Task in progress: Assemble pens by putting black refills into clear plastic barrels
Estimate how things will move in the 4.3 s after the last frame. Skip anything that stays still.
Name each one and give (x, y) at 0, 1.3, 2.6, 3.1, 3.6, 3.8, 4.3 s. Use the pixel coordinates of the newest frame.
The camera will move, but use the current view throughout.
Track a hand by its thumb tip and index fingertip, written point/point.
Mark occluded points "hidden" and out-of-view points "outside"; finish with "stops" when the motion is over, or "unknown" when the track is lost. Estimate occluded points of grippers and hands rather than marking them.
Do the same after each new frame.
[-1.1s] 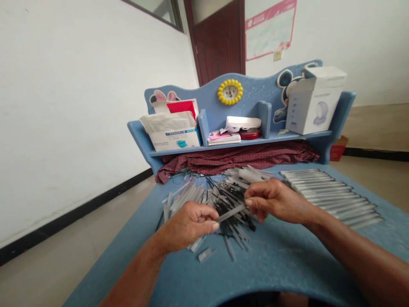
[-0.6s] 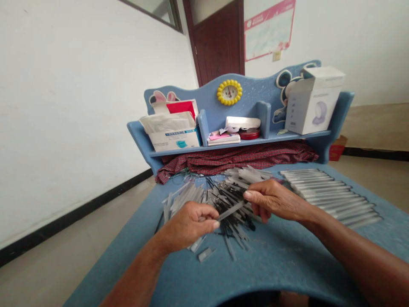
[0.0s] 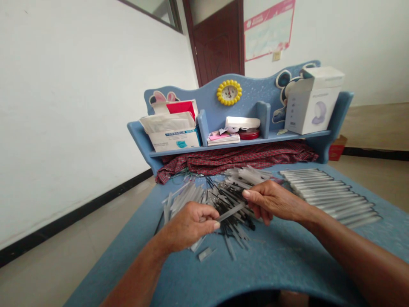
clear pen barrel with black end: (231, 212) (234, 208) (236, 213) (240, 215) (245, 214) (242, 219) (247, 226)
left hand: (221, 227)/(218, 230) (230, 225)/(226, 226) (218, 245)/(217, 244) (223, 245)/(221, 245) (234, 244)/(230, 249) (239, 250)/(235, 255) (242, 254)/(235, 258)
right hand: (241, 198)/(256, 212) (229, 216)/(232, 220) (233, 219)/(238, 225) (237, 223)/(239, 230) (248, 225)/(244, 232) (248, 235)/(253, 243) (258, 239)/(253, 247)

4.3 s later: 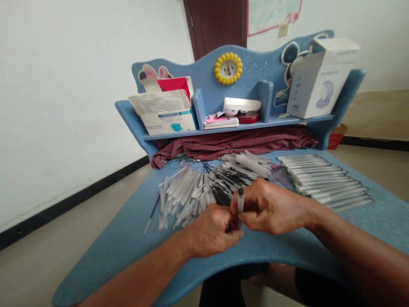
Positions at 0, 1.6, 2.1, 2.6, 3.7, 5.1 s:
clear pen barrel with black end: (240, 207) (240, 205) (232, 179) (241, 178) (321, 177) hidden
left hand: (235, 233)/(227, 237) (238, 231)/(228, 234) (232, 218)/(225, 220) (231, 212)/(225, 212) (213, 192)/(207, 198) (205, 191)/(201, 199)
right hand: (250, 219)/(245, 226) (242, 216)/(246, 223) (235, 203)/(227, 200) (241, 194)/(238, 198) (319, 180)/(315, 180) (247, 176)/(251, 181)

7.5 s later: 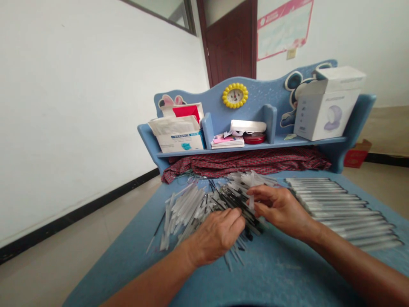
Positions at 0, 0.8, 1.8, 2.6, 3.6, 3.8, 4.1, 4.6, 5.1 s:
clear pen barrel with black end: (252, 203) (248, 206) (247, 209) (246, 200) (244, 211) stops
thin black pen refill: hidden (206, 192) (213, 200) (234, 210) (236, 208) (237, 208) (238, 208) (239, 210) (240, 212)
left hand: (241, 226)/(243, 228) (192, 187)/(193, 185) (207, 197)/(209, 197) (238, 215)/(241, 216) (235, 208)/(235, 206) (235, 209)/(236, 208) (235, 209)/(236, 207) (236, 212)/(239, 210) (236, 216)/(244, 214)
right hand: (255, 206)/(246, 200) (249, 211)/(251, 216) (248, 212)/(250, 218) (252, 202)/(254, 207) (248, 215)/(250, 220) (247, 215)/(251, 221) (247, 215)/(250, 221) (247, 216)/(250, 221) (251, 218)/(251, 223)

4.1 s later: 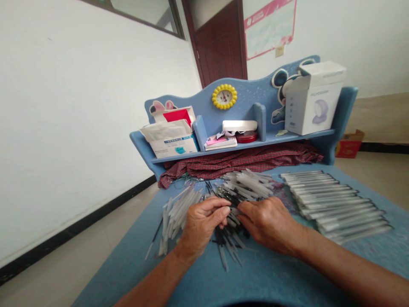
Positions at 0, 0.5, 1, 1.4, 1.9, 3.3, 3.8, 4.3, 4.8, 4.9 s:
left hand: (229, 209)/(230, 207) (230, 212)/(233, 210) (230, 216)/(238, 214) (231, 216)/(234, 213) (230, 218)/(233, 214) (229, 219)/(232, 214) (229, 220)/(229, 212) (230, 220)/(229, 219) (229, 220)/(230, 214) (229, 221)/(230, 209)
right hand: (242, 214)/(245, 220) (242, 215)/(246, 220) (246, 216)/(246, 222) (248, 217)/(246, 221) stops

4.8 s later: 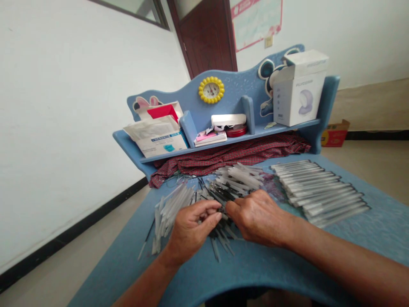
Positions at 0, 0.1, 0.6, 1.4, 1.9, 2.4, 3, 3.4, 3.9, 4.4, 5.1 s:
clear pen barrel with black end: (225, 209) (225, 209) (225, 209) (225, 210) (225, 210) (230, 203) (246, 183) (242, 189) (241, 191) (241, 190) (241, 184)
left hand: (219, 215)/(220, 209) (219, 216)/(219, 204) (218, 214)/(218, 215) (219, 214)/(219, 221) (220, 214)/(219, 222) (219, 214)/(220, 217) (220, 214)/(222, 217) (224, 221)/(229, 222) (223, 220)/(228, 218) unknown
right hand: (238, 213)/(236, 216) (238, 214)/(235, 216) (238, 215)/(235, 216) (238, 214)/(235, 216) (238, 215)/(235, 217) (239, 206)/(239, 210) (242, 171)/(251, 180) (238, 179)/(244, 186) (237, 183)/(246, 190) (236, 184)/(247, 191) (238, 178)/(247, 182)

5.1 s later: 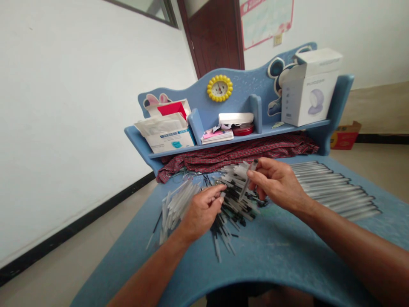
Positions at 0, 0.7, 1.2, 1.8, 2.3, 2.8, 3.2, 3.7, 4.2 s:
clear pen barrel with black end: (248, 181) (240, 185) (237, 188) (247, 203) (243, 212) (245, 210) (246, 210) (243, 207) (241, 188)
small clear pen tip: (221, 197) (212, 197) (211, 197) (241, 228) (245, 234) (246, 232) (245, 232) (244, 232) (232, 209)
left hand: (222, 199)/(227, 190) (212, 190)/(207, 194) (215, 191)/(213, 197) (246, 230)/(242, 235) (245, 237)/(246, 237) (244, 237)/(247, 237) (244, 236)/(246, 236) (243, 235)/(244, 236) (233, 212)/(233, 217)
right hand: (245, 174)/(253, 179) (242, 185)/(245, 183) (240, 191)/(240, 187) (243, 200)/(245, 204) (240, 211)/(249, 217) (244, 210)/(247, 216) (245, 209)/(247, 215) (242, 207)/(245, 211) (242, 178)/(239, 163)

